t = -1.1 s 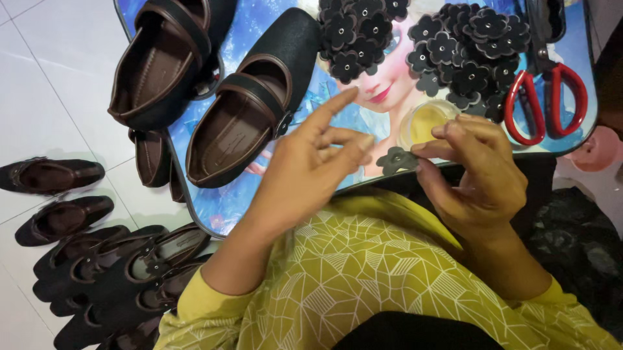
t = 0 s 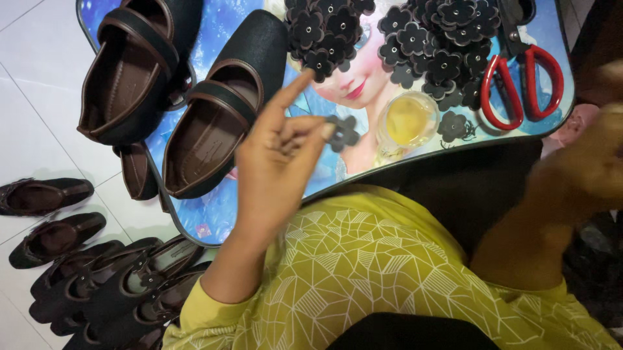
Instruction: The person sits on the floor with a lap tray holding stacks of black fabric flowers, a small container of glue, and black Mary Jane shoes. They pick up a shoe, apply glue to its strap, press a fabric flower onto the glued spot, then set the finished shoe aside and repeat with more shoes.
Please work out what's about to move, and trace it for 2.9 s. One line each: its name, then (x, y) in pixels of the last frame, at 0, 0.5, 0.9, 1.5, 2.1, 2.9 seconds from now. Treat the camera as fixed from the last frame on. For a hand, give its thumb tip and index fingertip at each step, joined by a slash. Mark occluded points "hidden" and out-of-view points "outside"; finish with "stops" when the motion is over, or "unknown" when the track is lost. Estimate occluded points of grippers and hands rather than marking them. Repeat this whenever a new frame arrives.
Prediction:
black fabric flower: (342, 132) (351, 151) (352, 134) (317, 131) (396, 126) (300, 152)
black Mary Jane shoe: (226, 105) (226, 105) (226, 105) (235, 91) (278, 107) (278, 135)
left hand: (329, 132)/(307, 75) (336, 143)/(324, 92) (282, 111)/(266, 65) (234, 117)/(227, 82) (280, 111)/(245, 124) (289, 171)/(278, 154)
right hand: (559, 108)/(567, 93) (369, 139)/(407, 101) (376, 129)/(406, 79) (337, 130)/(334, 82) (416, 141)/(509, 70) (325, 153)/(312, 48)

